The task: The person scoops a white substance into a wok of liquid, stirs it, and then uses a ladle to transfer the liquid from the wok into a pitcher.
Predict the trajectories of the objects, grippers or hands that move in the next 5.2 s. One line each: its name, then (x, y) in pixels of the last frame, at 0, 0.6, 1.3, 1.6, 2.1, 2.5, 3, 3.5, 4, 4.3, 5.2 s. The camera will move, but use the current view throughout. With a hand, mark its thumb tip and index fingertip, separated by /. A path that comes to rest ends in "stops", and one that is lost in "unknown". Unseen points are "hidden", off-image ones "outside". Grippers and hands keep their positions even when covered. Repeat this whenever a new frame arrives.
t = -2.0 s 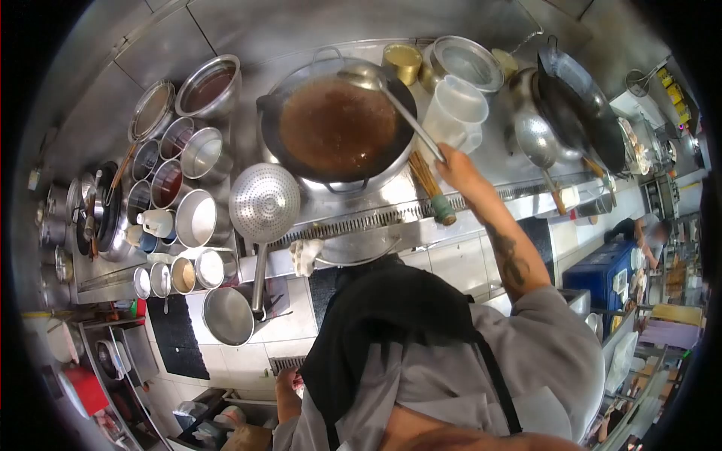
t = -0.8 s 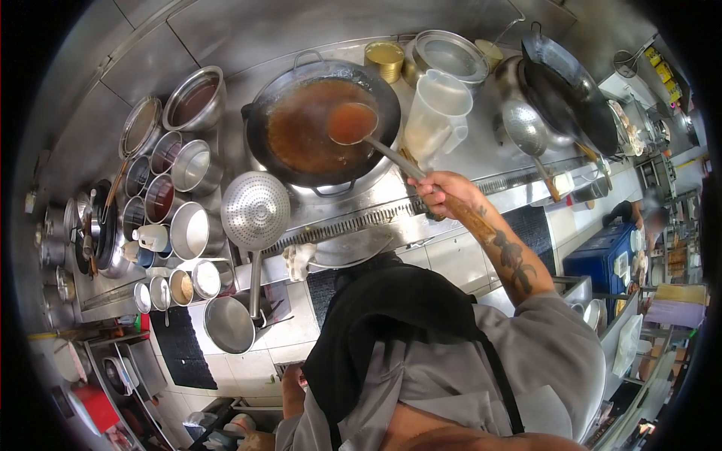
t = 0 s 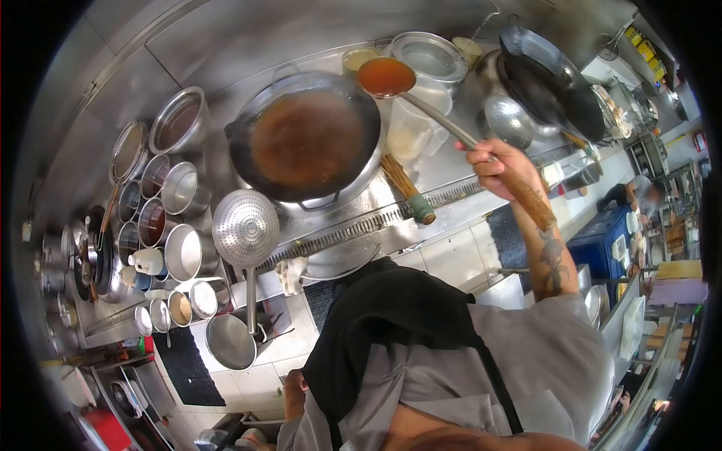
long metal ladle with wooden handle: (441, 120) (483, 128) (473, 139) (409, 135) (372, 178) (391, 158) (465, 127) (470, 145) (404, 137) (367, 176) (435, 132)
left hand: (302, 372)/(303, 370) (299, 368)/(301, 366) (298, 368)/(300, 370) (301, 372)/(300, 372) (311, 384)/(311, 384) (304, 376)/(305, 376) (299, 370)/(302, 371) (291, 368)/(297, 368) (302, 368)/(302, 367) (311, 381)/(309, 379) (305, 378)/(304, 371)
right hand: (482, 146)/(461, 146) (501, 164)/(493, 157) (481, 192)/(475, 179) (427, 173)/(423, 161) (398, 197)/(390, 197) (429, 177)/(410, 178) (488, 163)/(476, 156) (484, 191)/(483, 174) (420, 172)/(417, 162) (385, 201)/(384, 201) (476, 161)/(455, 158)

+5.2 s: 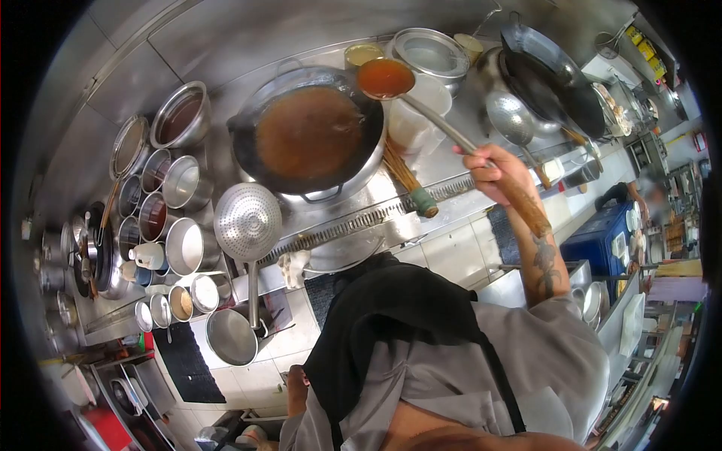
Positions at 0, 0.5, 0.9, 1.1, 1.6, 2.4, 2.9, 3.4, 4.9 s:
long metal ladle with wooden handle: (440, 123) (491, 125) (470, 132) (422, 128) (369, 170) (469, 125) (480, 135) (394, 135) (482, 134)
right hand: (481, 152)/(460, 150) (503, 175)/(500, 153) (482, 183)/(476, 171) (440, 166)/(433, 155) (396, 187)/(387, 189) (490, 160)/(477, 153) (494, 186)/(490, 169) (409, 169)/(408, 160) (494, 180)/(490, 160)

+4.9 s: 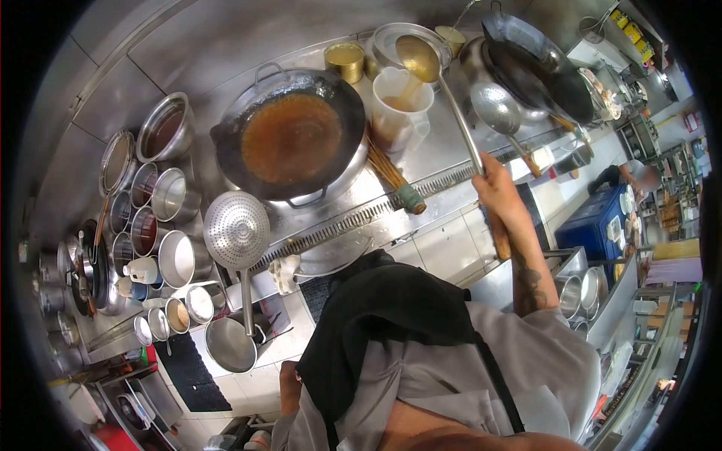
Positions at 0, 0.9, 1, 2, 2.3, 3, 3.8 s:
long metal ladle with wooden handle: (464, 127) (345, 172) (345, 171) (462, 127) (464, 126) (338, 167) (425, 120)
left hand: (294, 370)/(297, 366) (310, 378)/(312, 376) (310, 380)/(311, 378) (298, 362)/(303, 358) (303, 359)/(309, 356) (305, 377)/(310, 374) (301, 361)/(306, 358)
right hand: (479, 173)/(474, 154) (368, 185)/(358, 186) (374, 184)/(362, 187) (481, 167)/(471, 154) (484, 176)/(480, 156) (361, 193)/(359, 193) (464, 153)/(445, 148)

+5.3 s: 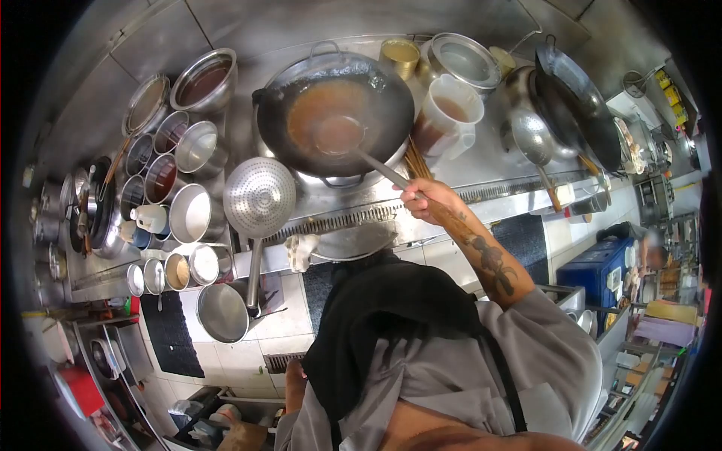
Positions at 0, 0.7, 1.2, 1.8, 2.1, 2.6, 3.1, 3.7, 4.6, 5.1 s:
long metal ladle with wooden handle: (388, 173) (501, 140) (506, 152) (381, 144) (373, 161) (477, 135) (517, 147) (422, 131) (480, 137) (518, 151)
left hand: (302, 357)/(306, 358) (297, 349)/(297, 346) (300, 348)/(302, 345) (302, 367)/(305, 365) (305, 371)/(307, 369) (300, 357)/(302, 354) (294, 346)/(299, 346) (301, 358)/(302, 355) (309, 358)/(307, 355) (302, 339)/(302, 335)
right hand: (408, 189)/(397, 189) (519, 179)/(506, 168) (508, 195)/(502, 181) (391, 176)/(392, 179) (397, 174)/(385, 175) (508, 169)/(488, 162) (519, 196)/(519, 175) (432, 163)/(430, 151) (513, 175)/(492, 165) (522, 196)/(522, 174)

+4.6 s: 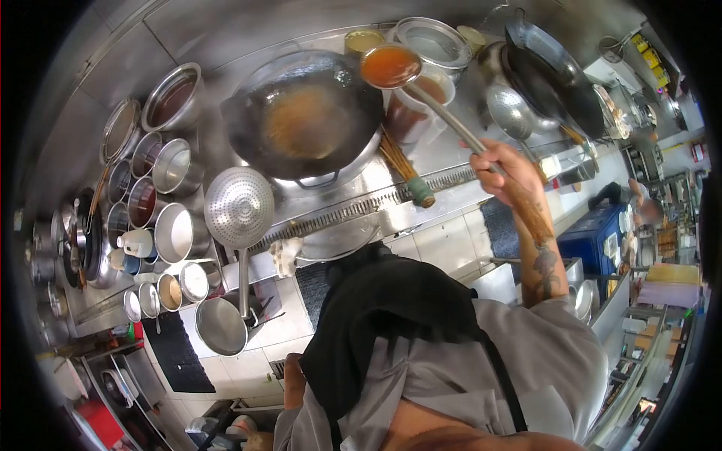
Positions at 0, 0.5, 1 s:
long metal ladle with wooden handle: (448, 117) (493, 127) (451, 136)
left hand: (309, 362)/(307, 359) (300, 343)/(299, 339) (284, 303)/(285, 302)
right hand: (487, 153)/(464, 145) (502, 174)/(500, 151) (456, 185)/(453, 159)

